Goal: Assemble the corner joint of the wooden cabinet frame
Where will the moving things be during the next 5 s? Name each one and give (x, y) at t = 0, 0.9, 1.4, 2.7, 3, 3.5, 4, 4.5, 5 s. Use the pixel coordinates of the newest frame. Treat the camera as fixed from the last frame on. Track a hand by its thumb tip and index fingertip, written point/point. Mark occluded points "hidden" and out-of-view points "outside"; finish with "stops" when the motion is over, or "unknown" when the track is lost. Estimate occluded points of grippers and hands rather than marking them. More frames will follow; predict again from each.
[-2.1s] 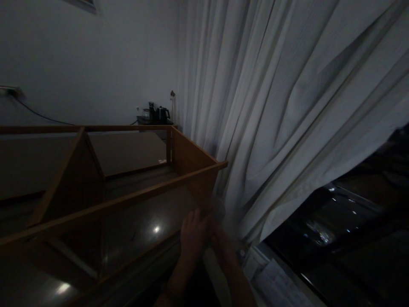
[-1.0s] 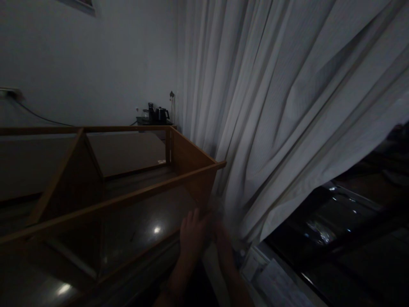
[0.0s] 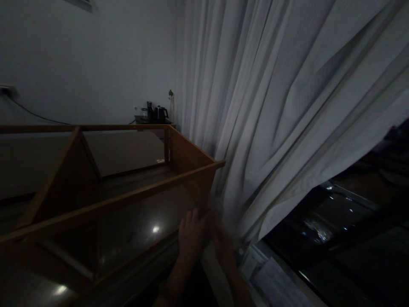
right hand: (213, 224)/(207, 229) (211, 223)/(204, 230) (209, 228)/(209, 224) (213, 225)/(210, 227) (213, 223)/(208, 226) (210, 228)/(208, 221) (211, 229)/(207, 227) (215, 222)/(211, 226) (217, 219)/(213, 215)

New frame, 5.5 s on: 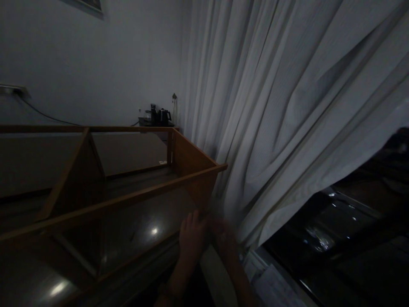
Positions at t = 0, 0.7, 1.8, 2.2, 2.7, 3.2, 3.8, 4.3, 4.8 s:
right hand: (215, 226)/(213, 222) (213, 226)/(209, 232) (216, 230)/(213, 223) (214, 235)/(208, 228) (214, 226)/(210, 225) (215, 228)/(212, 226) (217, 225)/(207, 228) (213, 228)/(210, 229) (213, 224)/(206, 231)

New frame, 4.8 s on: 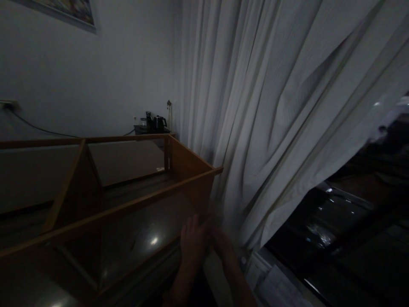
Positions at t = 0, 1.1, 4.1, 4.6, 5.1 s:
red-handled screwdriver: (214, 233) (215, 233) hidden hidden (180, 221)
right hand: (214, 227)/(208, 235) (212, 237)/(208, 231) unknown

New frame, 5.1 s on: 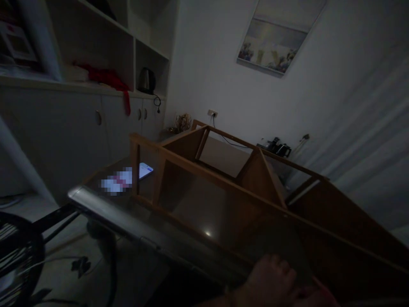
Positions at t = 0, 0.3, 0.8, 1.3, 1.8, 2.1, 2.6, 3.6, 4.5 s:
red-handled screwdriver: (321, 287) outside outside outside outside outside outside outside outside
left hand: (305, 298)/(288, 280) (303, 298)/(294, 287) (307, 304)/(297, 289) outside outside outside outside/(331, 306) outside outside
right hand: (309, 280)/(302, 269) outside outside outside outside outside outside outside outside

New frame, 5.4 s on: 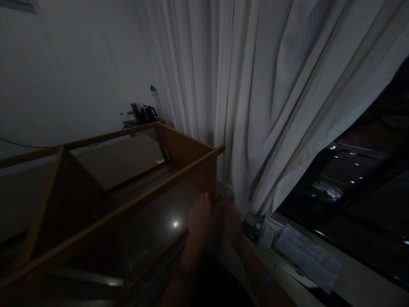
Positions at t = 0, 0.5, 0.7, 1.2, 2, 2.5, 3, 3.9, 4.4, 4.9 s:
left hand: (216, 203)/(209, 200) (216, 210)/(221, 197) stops
right hand: (226, 203)/(219, 211) (225, 204)/(218, 210) (225, 204)/(219, 211) (228, 214)/(223, 206) (225, 206)/(225, 215) (229, 215)/(224, 206) (226, 208)/(224, 212) (228, 209)/(224, 209) (226, 211)/(227, 203) (225, 210)/(224, 212)

